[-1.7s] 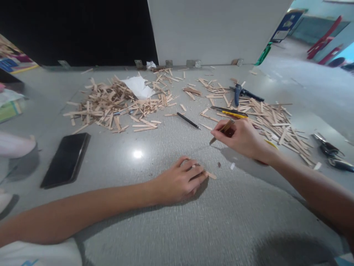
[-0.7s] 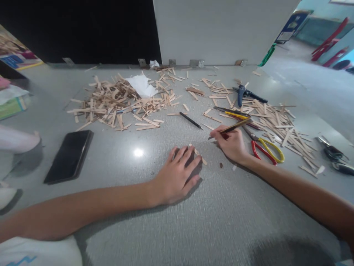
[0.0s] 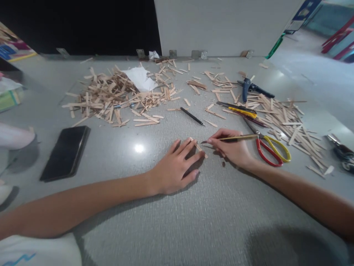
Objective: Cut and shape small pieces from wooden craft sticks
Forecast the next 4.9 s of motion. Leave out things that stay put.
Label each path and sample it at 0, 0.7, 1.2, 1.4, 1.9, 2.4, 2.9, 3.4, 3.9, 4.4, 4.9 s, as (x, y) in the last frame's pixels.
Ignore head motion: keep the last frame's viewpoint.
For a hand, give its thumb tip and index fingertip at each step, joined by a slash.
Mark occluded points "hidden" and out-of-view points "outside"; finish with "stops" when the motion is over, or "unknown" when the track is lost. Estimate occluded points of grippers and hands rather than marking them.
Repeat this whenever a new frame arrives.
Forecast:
slim yellow metal craft knife: (230, 138) (230, 125) (228, 130) (225, 135) (224, 140) (221, 147) (222, 145) (221, 147) (220, 149) (220, 150) (221, 153)
left hand: (198, 171)/(204, 153) (196, 169)/(203, 153) (195, 169)/(204, 154) (195, 169)/(204, 154) (196, 170)/(205, 153) (196, 169)/(206, 154) (196, 170)/(206, 153) (196, 170)/(207, 153) (201, 177)/(209, 157) stops
right hand: (204, 138)/(211, 143) (228, 116)/(223, 136) (210, 128)/(209, 135) (206, 134)/(205, 140) (203, 141)/(201, 145) (204, 146)/(198, 150) (205, 142)/(199, 148) (204, 145)/(198, 149) (204, 144)/(201, 153) (204, 144)/(201, 154) (205, 148)/(201, 155)

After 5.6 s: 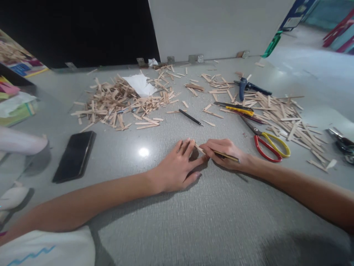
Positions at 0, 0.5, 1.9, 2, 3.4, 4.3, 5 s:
slim yellow metal craft knife: (221, 154) (225, 152) (219, 148) (219, 150) (222, 149) (224, 154) (220, 146)
right hand: (206, 150)/(201, 155) (207, 148)/(203, 154) (202, 146)/(198, 151) (203, 148)/(199, 153) (205, 146)/(203, 154) (207, 149)/(204, 156) (203, 145)/(197, 148)

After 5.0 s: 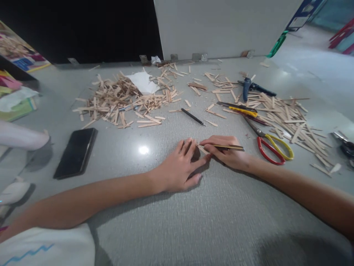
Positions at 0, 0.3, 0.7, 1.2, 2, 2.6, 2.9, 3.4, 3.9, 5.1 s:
slim yellow metal craft knife: (222, 146) (222, 147) (222, 149) (221, 147) (221, 148) (223, 150) (224, 150) (230, 149) (221, 143) (221, 147)
right hand: (205, 145)/(199, 148) (204, 146)/(198, 149) (204, 145)/(200, 151) (204, 146)/(197, 149) (204, 145)/(200, 151) (205, 146)/(201, 152) (206, 147)/(203, 154) (209, 144)/(203, 151) (205, 142)/(198, 148) (205, 145)/(202, 152)

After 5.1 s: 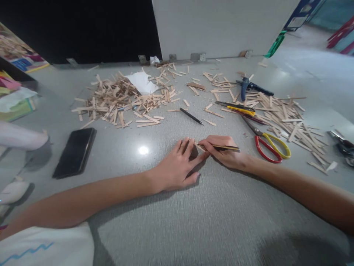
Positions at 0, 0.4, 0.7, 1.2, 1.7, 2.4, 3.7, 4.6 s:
slim yellow metal craft knife: (219, 146) (222, 149) (222, 148) (229, 137) (222, 145) (227, 115) (206, 157) (206, 158)
wooden craft stick: (200, 147) (200, 147) (199, 147) (196, 148) (195, 165) (185, 127) (192, 155) (195, 157)
left hand: (198, 174)/(208, 153) (197, 174)/(205, 154) (198, 174)/(205, 153) (197, 174)/(202, 153) (186, 160)/(189, 166) (183, 132)/(184, 138) (189, 154)/(182, 164) (189, 157)/(182, 167)
right hand: (203, 144)/(200, 151) (205, 147)/(201, 153) (206, 145)/(203, 153) (211, 131)/(204, 139) (206, 138)/(199, 135) (228, 114)/(218, 103) (226, 161)/(210, 153) (225, 161)/(210, 156)

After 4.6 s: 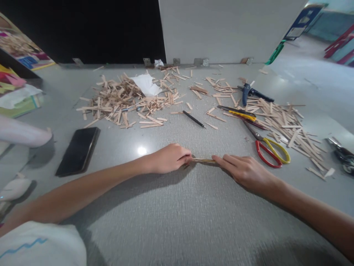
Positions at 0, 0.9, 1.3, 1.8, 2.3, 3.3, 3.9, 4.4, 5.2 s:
wooden craft stick: (196, 160) (197, 160) (197, 159) (197, 159) (196, 158) (197, 157) (197, 155) (197, 154) (198, 150)
left hand: (191, 159)/(184, 168) (191, 158)/(184, 168) (192, 158)/(185, 169) (192, 158)/(184, 168) (194, 158)/(183, 167) (191, 158)/(184, 166) (189, 156)/(185, 163) (184, 158)/(184, 164) (192, 154)/(188, 159)
right hand: (227, 164)/(212, 159) (227, 163)/(213, 157) (227, 163)/(212, 157) (227, 163)/(214, 157) (231, 162)/(214, 159) (228, 165)/(215, 159) (226, 159)/(212, 157) (225, 162)/(215, 160) (225, 154)/(213, 149)

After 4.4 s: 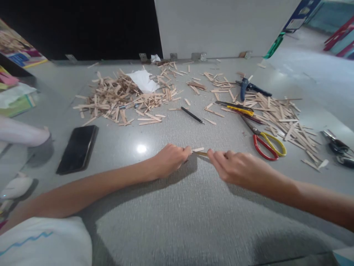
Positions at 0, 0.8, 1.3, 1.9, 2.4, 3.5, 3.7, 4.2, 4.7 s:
slim yellow metal craft knife: (206, 155) (207, 150) (209, 147) (200, 146) (201, 143) (207, 141) stops
wooden craft stick: (195, 150) (196, 146) (197, 143) (197, 143) (195, 141) (187, 140) (186, 140) (189, 132) (190, 134)
left hand: (183, 154)/(183, 159) (191, 150)/(187, 155) (188, 145)/(185, 154) (189, 146)/(185, 154) (191, 145)/(186, 154) (184, 139)/(187, 145) (184, 140)/(186, 146) (180, 143)/(183, 148) (181, 140)/(184, 148)
right hand: (223, 157)/(213, 155) (223, 148)/(211, 144) (228, 151)/(214, 146) (219, 150)/(209, 151) (211, 144)/(206, 146) (211, 145)/(204, 140) (212, 146)/(204, 141) (211, 147)/(202, 141) (211, 148)/(203, 145)

